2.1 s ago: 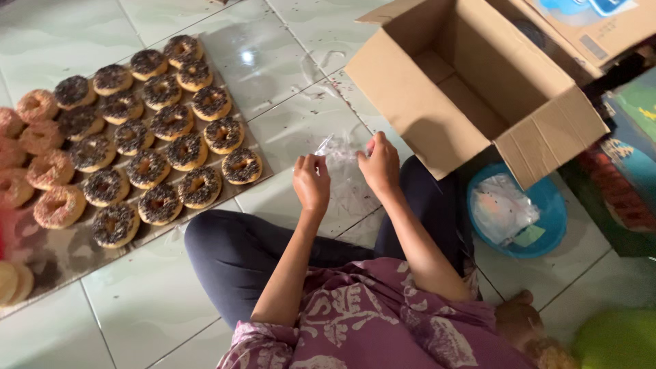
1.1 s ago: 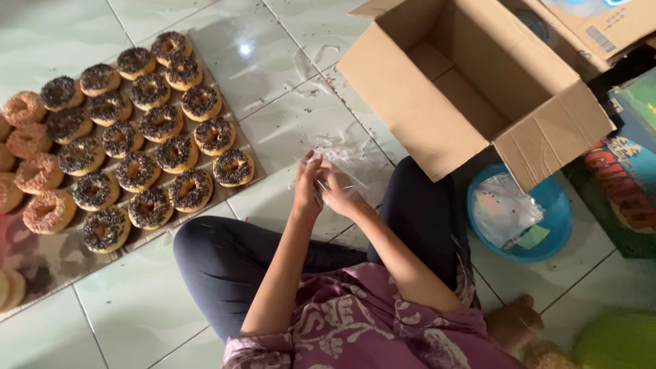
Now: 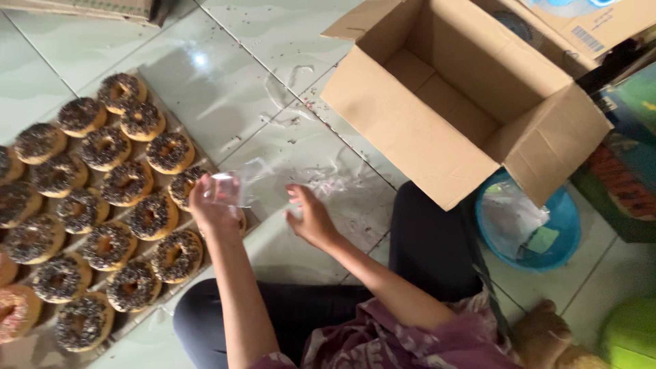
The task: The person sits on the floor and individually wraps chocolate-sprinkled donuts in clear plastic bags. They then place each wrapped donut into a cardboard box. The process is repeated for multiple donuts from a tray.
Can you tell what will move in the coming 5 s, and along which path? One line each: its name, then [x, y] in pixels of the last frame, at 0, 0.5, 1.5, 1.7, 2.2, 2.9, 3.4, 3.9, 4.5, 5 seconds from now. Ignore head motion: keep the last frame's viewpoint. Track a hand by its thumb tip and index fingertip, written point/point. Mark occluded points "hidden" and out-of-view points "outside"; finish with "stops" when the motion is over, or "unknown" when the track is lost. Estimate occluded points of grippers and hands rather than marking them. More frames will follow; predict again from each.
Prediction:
chocolate-sprinkled donut: [239, 220] [249, 213] [390, 205] [383, 197] [381, 197] [400, 146] [404, 155] [350, 147] [417, 208] [426, 209]
clear plastic bag: [231, 186] [228, 180] [394, 213] [400, 218] [400, 215] [420, 157] [413, 162] [354, 148] [420, 204] [429, 204]
left hand: [205, 182]/[211, 179] [199, 182]/[212, 171] [367, 198]/[351, 175] [388, 213]/[377, 195] [394, 212]/[380, 195] [362, 138]/[410, 130] [372, 146]/[411, 141] [314, 147]/[352, 129] [383, 180]/[390, 183] [387, 174]/[388, 177]
right hand: [287, 214]/[289, 188] [247, 231]/[250, 189] [398, 251]/[449, 193] [409, 249]/[463, 205] [460, 222]/[438, 222] [434, 224]/[435, 219] [399, 224]/[404, 216] [408, 218]/[409, 202] [441, 179]/[450, 175] [461, 188]/[457, 183]

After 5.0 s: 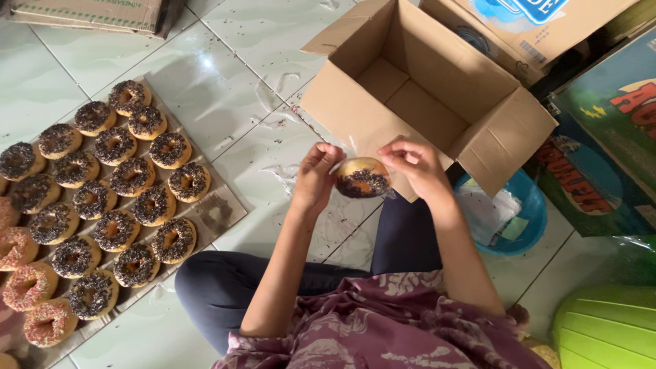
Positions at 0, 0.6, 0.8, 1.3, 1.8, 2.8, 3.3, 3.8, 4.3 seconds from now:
chocolate-sprinkled donut: [362, 178] [351, 162] [361, 167] [379, 165] [365, 130] [375, 90] [379, 75] stops
clear plastic bag: [362, 173] [351, 160] [361, 165] [379, 163] [368, 125] [374, 91] [376, 78] stops
left hand: [329, 149]/[331, 152] [322, 146]/[319, 153] [322, 147]/[317, 152] [344, 150]/[355, 147] [325, 121]/[339, 119] [359, 115]/[343, 86] [298, 139]/[286, 130] [307, 159]/[303, 154] [367, 276]/[368, 263]
right hand: [388, 161]/[384, 156] [386, 151]/[378, 144] [394, 145]/[392, 146] [404, 124]/[401, 128] [366, 141]/[367, 137] [359, 79]/[357, 73] [342, 191]/[343, 181] [480, 202]/[495, 203] [522, 195]/[521, 202]

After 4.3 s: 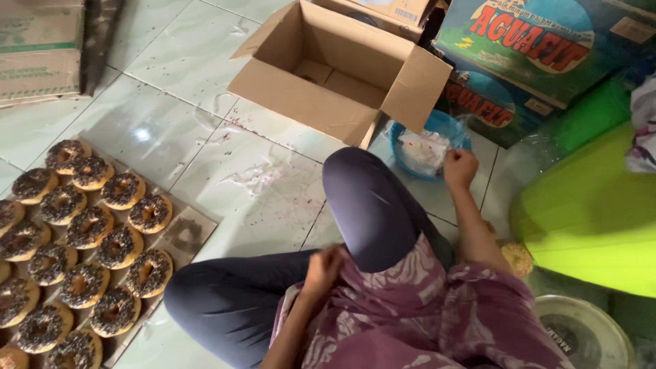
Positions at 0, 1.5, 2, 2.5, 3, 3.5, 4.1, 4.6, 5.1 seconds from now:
chocolate-sprinkled donut: [308, 79] [308, 79] [308, 79] [308, 79] [292, 103] [296, 55] [307, 55] stops
clear plastic bag: [306, 88] [306, 88] [306, 88] [306, 88] [292, 98] [295, 52] [310, 55] stops
clear plastic bag: hidden [419, 163] [381, 100] [276, 180] [273, 188] [273, 191] [281, 150] [286, 174] [264, 171]
left hand: [343, 251]/[341, 242] [265, 273]/[262, 277] [286, 177]/[280, 173] [270, 173]/[261, 167] [262, 174]/[262, 182] [260, 174]/[262, 180] [268, 134]/[266, 138] [274, 148]/[280, 149] [247, 161]/[263, 151]
right hand: [450, 149]/[452, 155] [431, 157]/[429, 162] [386, 122]/[394, 123] [310, 74]/[315, 75] [296, 105]/[298, 92] [297, 63]/[299, 46] [287, 140]/[278, 138] [301, 135]/[285, 159] [271, 154]/[250, 159]

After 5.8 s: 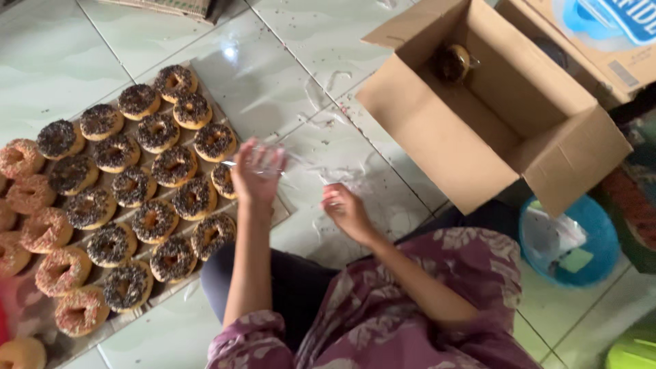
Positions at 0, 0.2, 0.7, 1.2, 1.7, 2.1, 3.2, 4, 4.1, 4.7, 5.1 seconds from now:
chocolate-sprinkled donut: [224, 179] [243, 178] [296, 176] [360, 172] [389, 175] [369, 169] [378, 175] [364, 173] [367, 171] [410, 213] [408, 205]
clear plastic bag: [260, 164] [247, 168] [249, 165] [283, 156] [392, 180] [372, 179] [381, 185] [366, 175] [370, 173] [413, 212] [412, 203]
left hand: [249, 149]/[259, 144] [217, 154]/[235, 144] [220, 156]/[238, 144] [260, 143]/[269, 134] [377, 172]/[375, 152] [375, 188]/[381, 174] [347, 168]/[388, 159] [327, 165]/[375, 152] [333, 165]/[379, 154] [385, 186]/[391, 186] [379, 180]/[376, 184]
right hand: [318, 209]/[321, 191] [266, 208]/[275, 170] [252, 186]/[260, 159] [372, 194]/[407, 145] [400, 205]/[461, 165] [419, 209]/[441, 181] [385, 233]/[385, 224] [416, 210]/[415, 196] [414, 209]/[415, 194] [438, 192]/[433, 194] [446, 195]/[441, 188]

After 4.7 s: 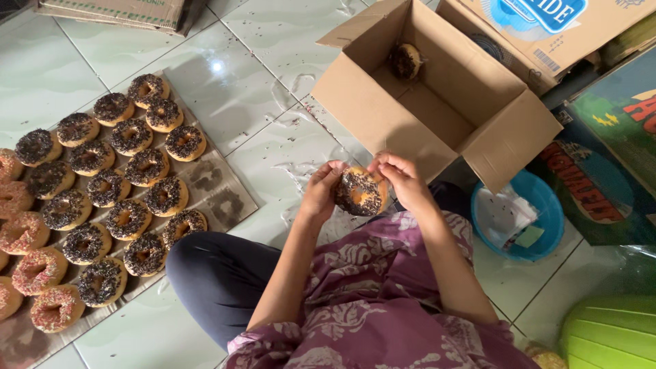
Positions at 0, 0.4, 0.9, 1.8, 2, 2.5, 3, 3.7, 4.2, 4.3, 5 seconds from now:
chocolate-sprinkled donut: [360, 191] [353, 181] [361, 178] [403, 96] [415, 45] [400, 74] stops
clear plastic bag: [360, 188] [354, 177] [361, 175] [405, 91] [413, 42] [400, 73] [391, 77] [394, 75] stops
left hand: [335, 167]/[340, 166] [323, 156]/[320, 160] [327, 151]/[324, 155] [350, 111]/[347, 101] [395, 106]/[390, 83] [400, 126]/[386, 110] [398, 126]/[384, 111] [396, 126]/[381, 108] [365, 140]/[355, 125] [352, 156]/[342, 145] [357, 171]/[355, 168]
right hand: [379, 167]/[374, 169] [384, 168]/[380, 162] [389, 155]/[390, 156] [403, 104]/[402, 97] [410, 56]/[425, 48] [377, 82]/[388, 53] [377, 100]/[380, 81] [385, 62]/[400, 39] [556, 172]/[559, 175] [508, 204]/[523, 208] [519, 210]/[529, 209]

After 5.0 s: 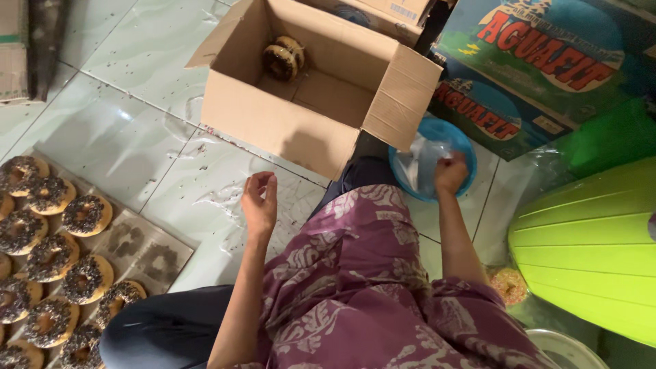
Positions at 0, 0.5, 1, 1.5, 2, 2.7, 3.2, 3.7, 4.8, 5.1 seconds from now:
chocolate-sprinkled donut: [87, 215] [87, 215] [87, 215] [87, 215] [87, 215] [87, 215] [87, 215] [98, 207] [189, 182] [218, 197]
clear plastic bag: [435, 160] [434, 157] [335, 164] [299, 195] [243, 214] [280, 203] [154, 187] [122, 192] [191, 174] [226, 193]
left hand: [271, 178]/[270, 176] [273, 181]/[272, 181] [281, 168]/[275, 148] [264, 169]/[264, 172] [282, 195]/[292, 189] [245, 184]/[254, 172] [135, 178]/[148, 174] [82, 193]/[99, 182] [168, 189]/[162, 158] [208, 193]/[207, 176]
right hand: [442, 155]/[450, 150] [448, 152]/[451, 152] [329, 151]/[324, 155] [295, 172]/[290, 180] [285, 176]/[240, 194] [246, 242]/[244, 198] [228, 201]/[223, 186] [118, 227]/[123, 189] [215, 201]/[240, 147] [236, 220]/[252, 166]

